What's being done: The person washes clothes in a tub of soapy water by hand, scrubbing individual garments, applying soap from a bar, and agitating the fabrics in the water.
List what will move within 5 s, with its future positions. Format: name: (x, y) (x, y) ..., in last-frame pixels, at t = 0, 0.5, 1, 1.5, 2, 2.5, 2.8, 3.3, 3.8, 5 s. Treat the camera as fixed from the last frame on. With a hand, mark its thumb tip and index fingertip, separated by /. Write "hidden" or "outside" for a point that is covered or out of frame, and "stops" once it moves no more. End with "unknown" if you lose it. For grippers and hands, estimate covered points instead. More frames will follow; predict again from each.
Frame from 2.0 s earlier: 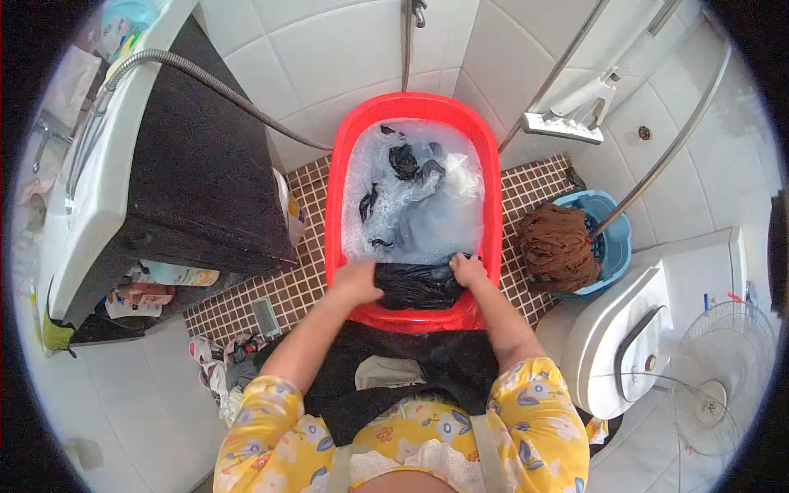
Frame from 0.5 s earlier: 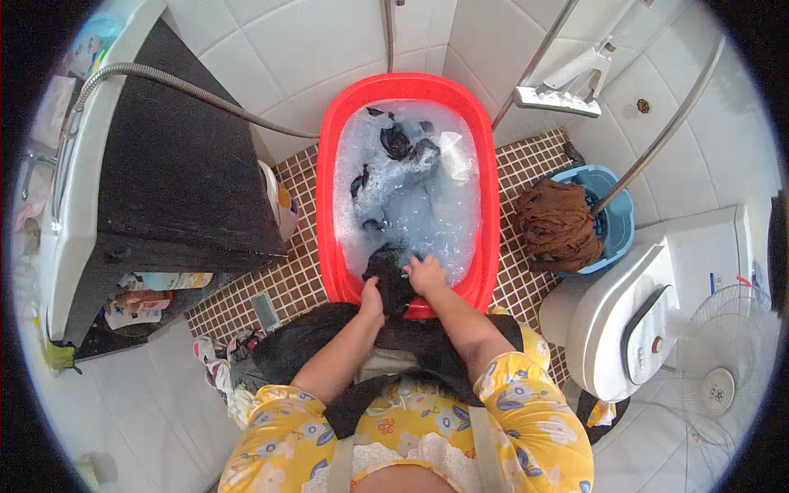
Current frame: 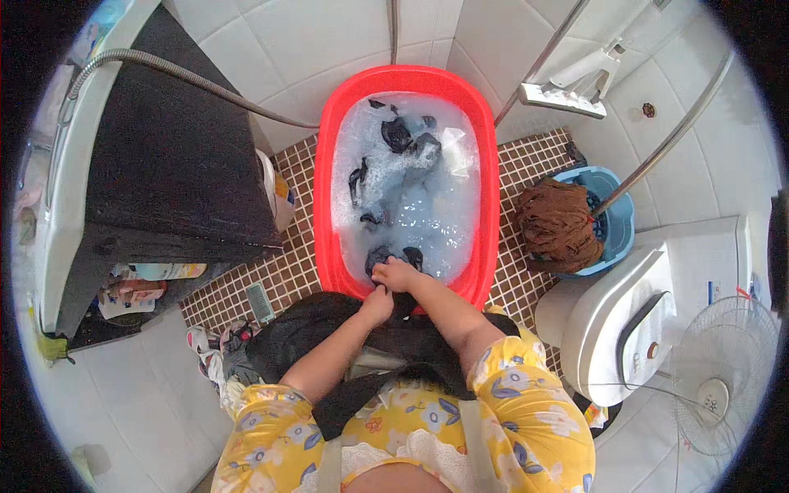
black garment: (397, 281) (404, 290) (393, 289) (390, 281) (378, 258) (378, 267) (384, 268) (393, 254) (405, 252) (391, 254)
yellow soap bar: hidden (424, 258) (431, 259) (439, 259) (415, 275) (404, 316) (397, 318) (407, 318) stops
left hand: (390, 289)/(386, 286) (383, 295)/(379, 291) (390, 290)/(395, 298) (368, 259)/(379, 268) (364, 247)/(369, 245) (364, 253)/(370, 252) (371, 259)/(378, 256) (367, 241)/(388, 240) (383, 272)/(381, 234) (393, 272)/(395, 260)
right hand: (374, 278)/(375, 271) (413, 240)/(413, 242) (403, 280)/(408, 270) (432, 262)/(440, 256) (407, 281)/(413, 269) (403, 325)/(397, 306) (403, 325)/(395, 306) (413, 250)/(411, 241) (432, 267)/(425, 246) (420, 262)/(410, 252)

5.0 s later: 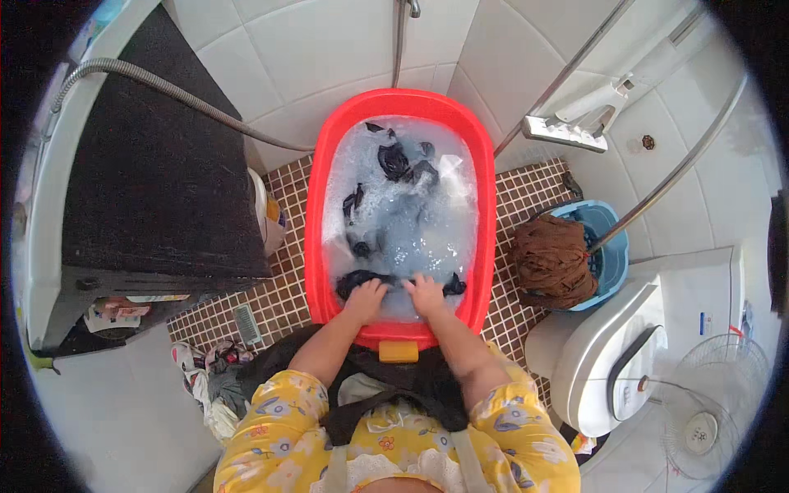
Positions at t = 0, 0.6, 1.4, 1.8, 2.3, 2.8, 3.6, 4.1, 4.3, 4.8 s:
black garment: (385, 283) (407, 267) (391, 269) (397, 251) (428, 246) (426, 248) (387, 265) (401, 290) (410, 262) (431, 236)
left hand: (386, 301)/(388, 290) (380, 253)/(372, 247) (375, 287)/(368, 273) (326, 233)/(316, 222) (373, 256)/(338, 224) (292, 187)/(291, 173) (360, 313)/(378, 291) (344, 272)/(348, 268) (330, 226)/(339, 212) (302, 182)/(314, 172)
right hand: (414, 293)/(404, 282) (444, 264)/(449, 253) (432, 243)/(429, 226) (482, 208)/(480, 199) (490, 208)/(487, 206) (541, 195)/(524, 188) (420, 309)/(412, 297) (461, 280)/(456, 274) (497, 230)/(490, 218) (556, 197)/(552, 191)

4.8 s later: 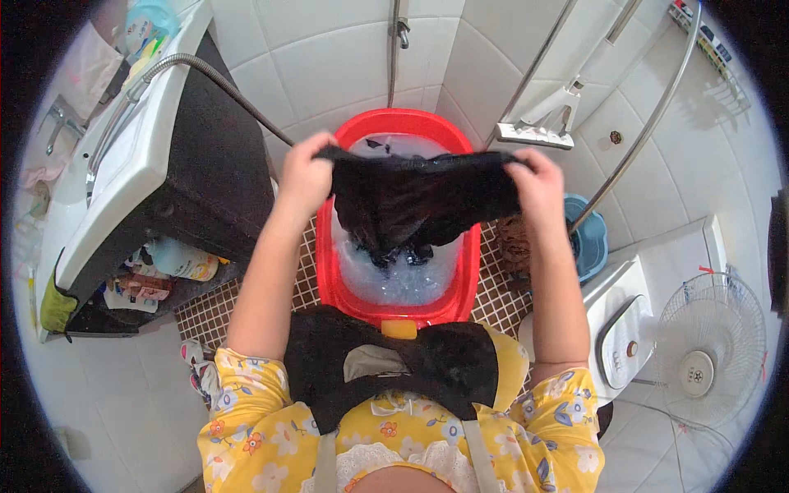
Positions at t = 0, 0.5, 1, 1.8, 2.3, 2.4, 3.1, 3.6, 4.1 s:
black garment: (417, 200) (393, 263) (397, 261) (413, 216) (413, 210) (414, 200) (422, 230) (431, 235) (405, 240)
left hand: (327, 165)/(334, 159) (362, 298)/(365, 292) (343, 256)/(347, 252) (305, 161)/(312, 159) (432, 276)/(411, 245) (421, 270)/(408, 249) (346, 242)/(327, 200) (336, 228)/(338, 220) (405, 198)/(410, 184)
right hand: (506, 168)/(504, 165) (430, 297)/(429, 291) (459, 271)/(457, 265) (524, 172)/(523, 152) (448, 145)/(458, 136) (458, 134)/(465, 124) (563, 190)/(562, 180) (584, 192)/(586, 187) (407, 270)/(428, 223)

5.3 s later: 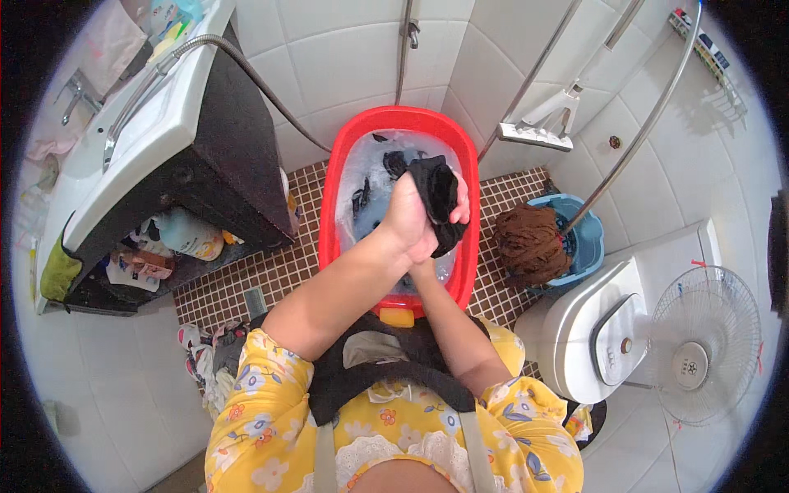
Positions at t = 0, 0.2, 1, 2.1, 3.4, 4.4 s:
black garment: (438, 203) (394, 206) (414, 208) (430, 225) (422, 233) (414, 212)
left hand: (428, 163)/(452, 191) (358, 167)/(389, 198) (435, 261)/(406, 198) (406, 213)/(427, 207) (396, 260)/(401, 221) (402, 233)/(398, 204)
right hand: (394, 248)/(424, 211) (401, 225)/(422, 199) (416, 210)/(419, 180) (457, 230)/(436, 212) (441, 221)/(433, 219) (435, 203)/(433, 190)

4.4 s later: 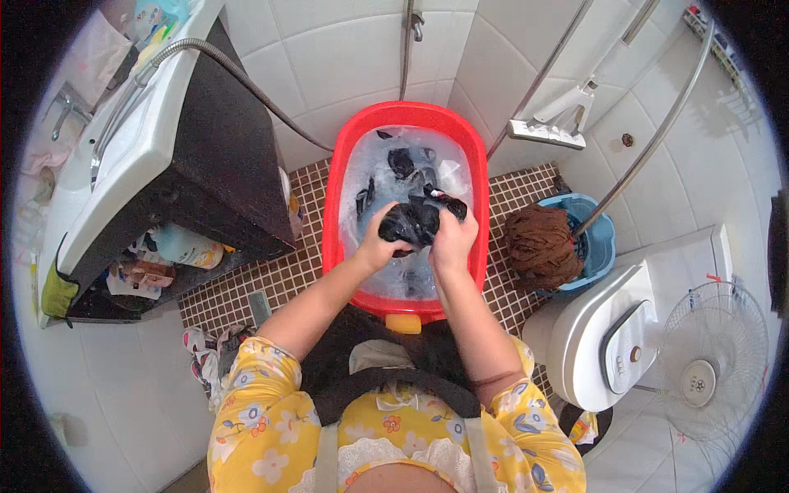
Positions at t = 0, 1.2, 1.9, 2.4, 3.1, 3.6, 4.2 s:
black garment: (419, 219) (411, 259) (204, 333) hidden hidden hidden hidden
dark gray garment: (419, 192) (419, 192) (419, 192) (419, 192) (413, 238) (435, 228) (451, 235)
left hand: (407, 241)/(403, 210) (401, 280)/(417, 263) (205, 357)/(201, 345) (255, 395)/(246, 382) (254, 368)/(245, 358) (288, 322)/(280, 318) (349, 302)/(341, 280)
right hand: (441, 210)/(439, 196) (442, 248)/(433, 234) (441, 289)/(445, 277) (449, 291)/(452, 281) (420, 286)/(420, 278) (462, 238)/(455, 229) (481, 190)/(483, 183)

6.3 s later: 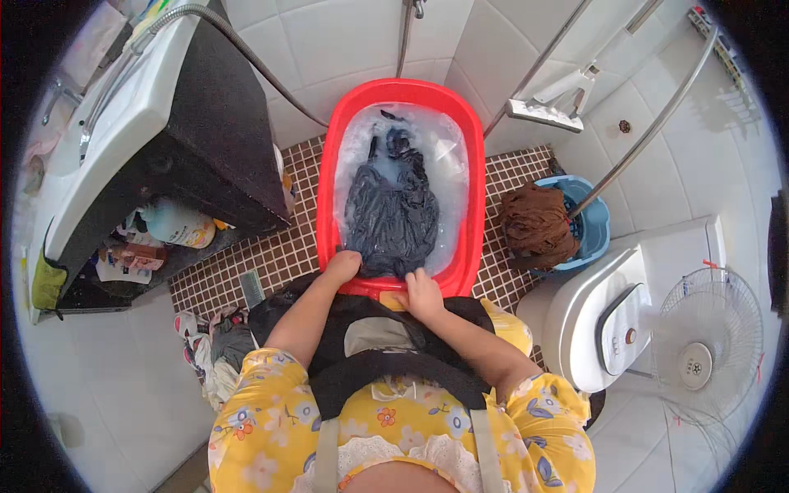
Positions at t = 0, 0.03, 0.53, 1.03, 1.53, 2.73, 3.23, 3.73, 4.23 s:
yellow soap bar: (392, 299) (392, 299) (387, 299) (411, 298) (383, 271) hidden hidden hidden hidden
dark gray garment: (391, 219) (392, 219) (396, 215) (397, 215) (396, 214) (412, 225) (407, 241) (406, 233) (397, 246)
left hand: (357, 258)/(358, 261) (359, 258)/(359, 261) (390, 276)/(385, 256) (412, 281)/(399, 258) (414, 318)/(416, 307) (398, 294)/(395, 298) (381, 286)/(372, 287) (416, 283)/(407, 269) (385, 291)/(390, 289)
right hand: (400, 296)/(410, 282) (399, 301)/(408, 287) (391, 305)/(388, 298) (405, 308)/(410, 307) (384, 280)/(380, 273) (395, 278)/(397, 272) (436, 237)/(442, 237) (431, 228)/(434, 227) (387, 279)/(382, 269)

